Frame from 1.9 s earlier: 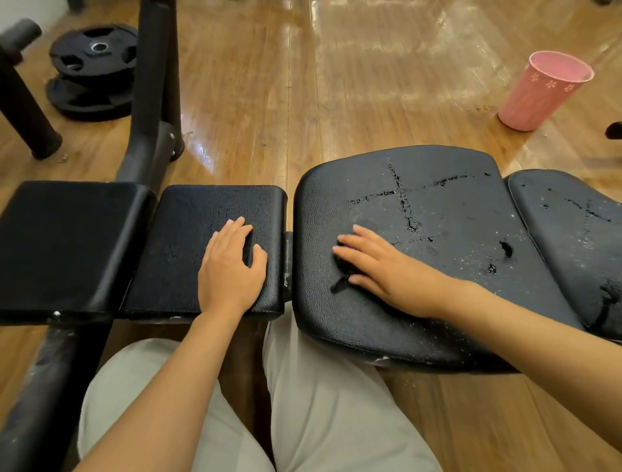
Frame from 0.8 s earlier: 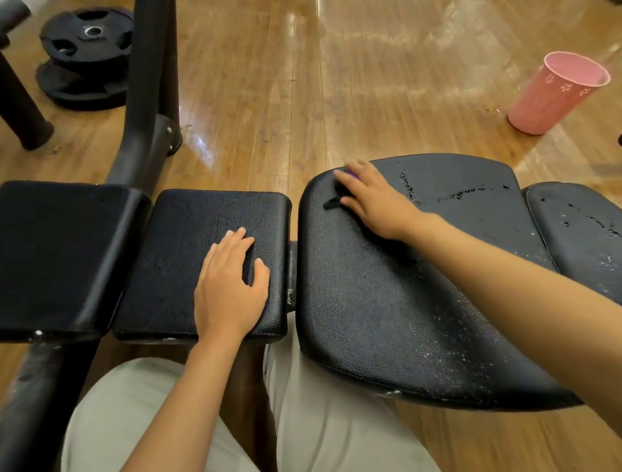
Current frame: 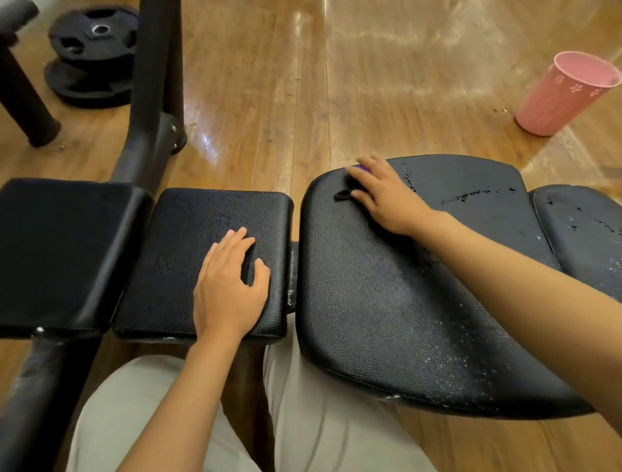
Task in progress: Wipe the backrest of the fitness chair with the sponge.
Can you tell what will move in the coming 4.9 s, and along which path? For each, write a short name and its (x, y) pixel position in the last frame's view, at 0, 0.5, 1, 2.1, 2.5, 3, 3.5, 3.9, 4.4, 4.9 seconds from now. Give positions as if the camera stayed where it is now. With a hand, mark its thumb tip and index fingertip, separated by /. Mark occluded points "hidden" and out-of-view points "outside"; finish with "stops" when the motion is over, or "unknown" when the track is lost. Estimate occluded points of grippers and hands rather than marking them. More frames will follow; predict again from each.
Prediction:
purple and black sponge: (362, 176) (378, 191) (381, 189) (395, 260) (411, 328) (397, 351) (380, 340) (449, 363) (463, 361) (436, 290)
left hand: (256, 261)/(252, 239) (254, 260)/(251, 237) (254, 259)/(251, 236) (254, 258)/(250, 235) (254, 259)/(250, 236) (252, 258)/(249, 236) (253, 259)/(251, 239) (308, 295)/(310, 272) (376, 344)/(377, 315) (372, 345)/(377, 317)
right hand: (354, 192)/(351, 169) (374, 204)/(367, 184) (381, 200)/(373, 180) (393, 271)/(380, 246) (401, 342)/(381, 314) (391, 362)/(377, 326) (371, 361)/(365, 333) (447, 370)/(443, 339) (459, 374)/(459, 334) (423, 296)/(442, 257)

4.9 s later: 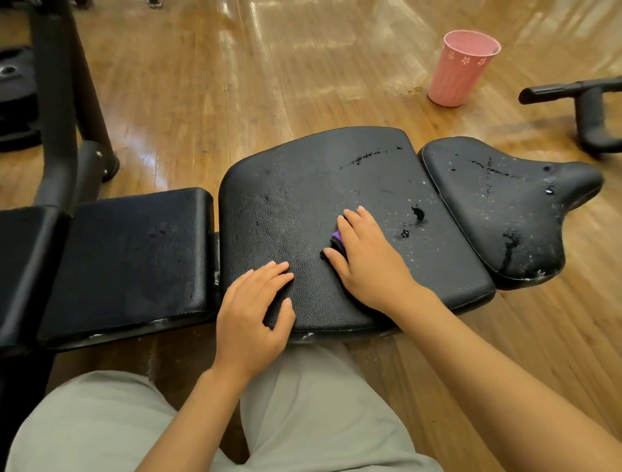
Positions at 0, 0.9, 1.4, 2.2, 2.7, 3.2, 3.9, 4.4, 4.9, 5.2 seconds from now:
purple and black sponge: (340, 240) (339, 216) (343, 239) (333, 214) (314, 138) (309, 150) (339, 163) (343, 145) (366, 226) (359, 174)
left hand: (286, 296)/(291, 274) (305, 279)/(296, 256) (310, 261)/(295, 240) (308, 254)/(288, 238) (316, 233)/(294, 213) stops
right hand: (327, 247)/(342, 212) (335, 222)/(334, 195) (335, 253)/(333, 219) (333, 227)/(325, 200) (309, 139)/(314, 123) (305, 152)/(307, 132) (338, 173)/(334, 151) (339, 151)/(342, 126) (368, 231)/(349, 212) (357, 184)/(352, 162)

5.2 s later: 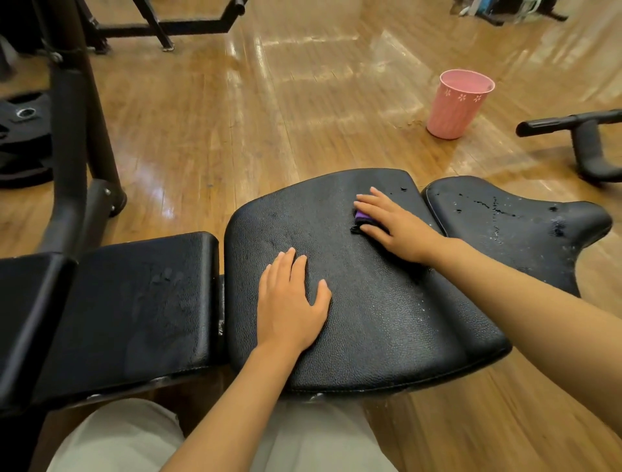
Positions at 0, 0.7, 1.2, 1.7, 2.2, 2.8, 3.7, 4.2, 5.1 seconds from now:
purple and black sponge: (364, 217) (388, 282) (416, 341) (404, 345) (446, 339) (411, 240) (387, 204) (402, 234) (385, 207)
left hand: (321, 280)/(300, 259) (319, 282)/(299, 260) (337, 292)/(315, 265) (343, 298)/(322, 269) (388, 307)/(353, 271) (383, 306)/(352, 276) (378, 274)/(353, 251) stops
right hand: (363, 227)/(357, 204) (385, 292)/(372, 265) (406, 356)/(394, 321) (394, 351)/(390, 325) (441, 352)/(438, 316) (397, 250)/(417, 221) (384, 216)/(380, 200) (400, 252)/(386, 238) (382, 224)/(372, 207)

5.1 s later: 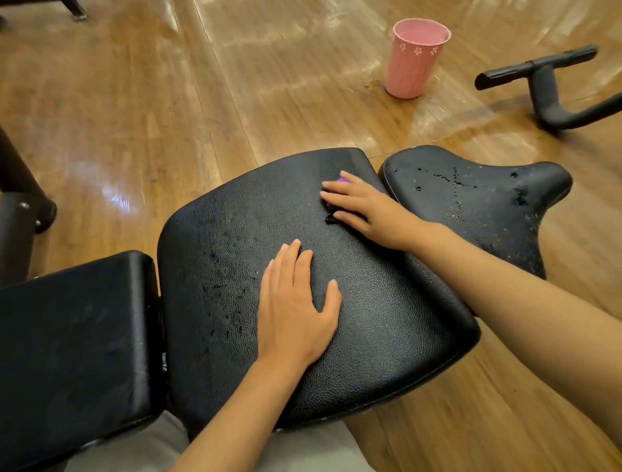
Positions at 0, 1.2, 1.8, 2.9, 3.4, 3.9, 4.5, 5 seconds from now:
purple and black sponge: (338, 195) (368, 200) (396, 240) (433, 296) (441, 298) (441, 325) (465, 274) (425, 218)
left hand: (331, 280)/(306, 253) (330, 279)/(307, 254) (330, 279)/(307, 254) (330, 278)/(308, 252) (328, 283)/(307, 257) (346, 287)/(331, 253) (447, 275)/(405, 239) (440, 272)/(404, 238)
right hand: (337, 215)/(325, 195) (362, 212)/(364, 194) (392, 252)/(395, 218) (430, 312)/(428, 274) (429, 309)/(438, 281) (433, 333)/(433, 295) (468, 305)/(450, 275) (428, 236)/(415, 208)

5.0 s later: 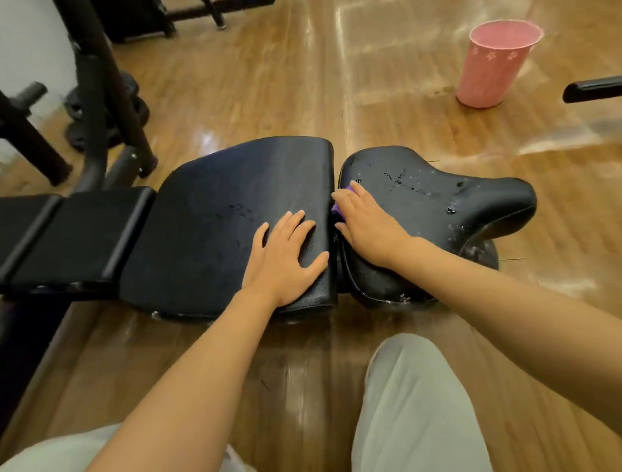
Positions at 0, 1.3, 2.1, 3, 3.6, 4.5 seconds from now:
purple and black sponge: (342, 204) (345, 171) (359, 162) (351, 186) (369, 264) (388, 266)
left hand: (325, 249)/(312, 216) (325, 215)/(309, 190) stops
right hand: (339, 221)/(337, 194) (337, 181)/(339, 168) (352, 170)/(347, 155) (346, 201)/(340, 186) (368, 298)/(354, 283) (378, 287)/(371, 267)

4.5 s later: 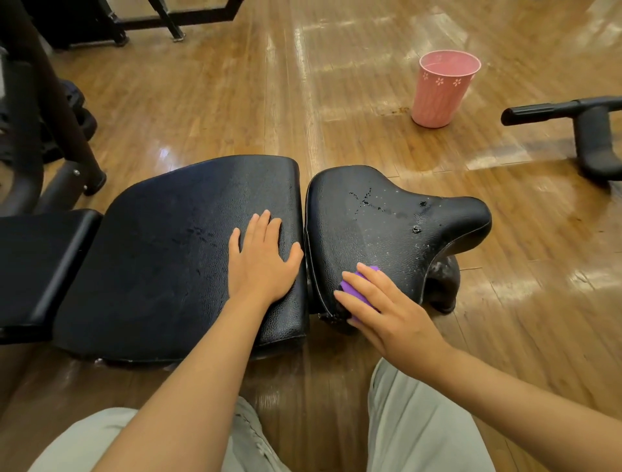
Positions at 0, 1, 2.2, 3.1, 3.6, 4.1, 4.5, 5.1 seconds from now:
purple and black sponge: (360, 288) (341, 214) (346, 162) (352, 166) (366, 220) (365, 191) (375, 262) (379, 281)
right hand: (350, 310)/(342, 289) (338, 225)/(332, 207) (340, 164)/(345, 163) (347, 170)/(349, 160) (363, 237)/(356, 219) (358, 208)/(356, 189) (357, 295)/(360, 283) (369, 296)/(361, 282)

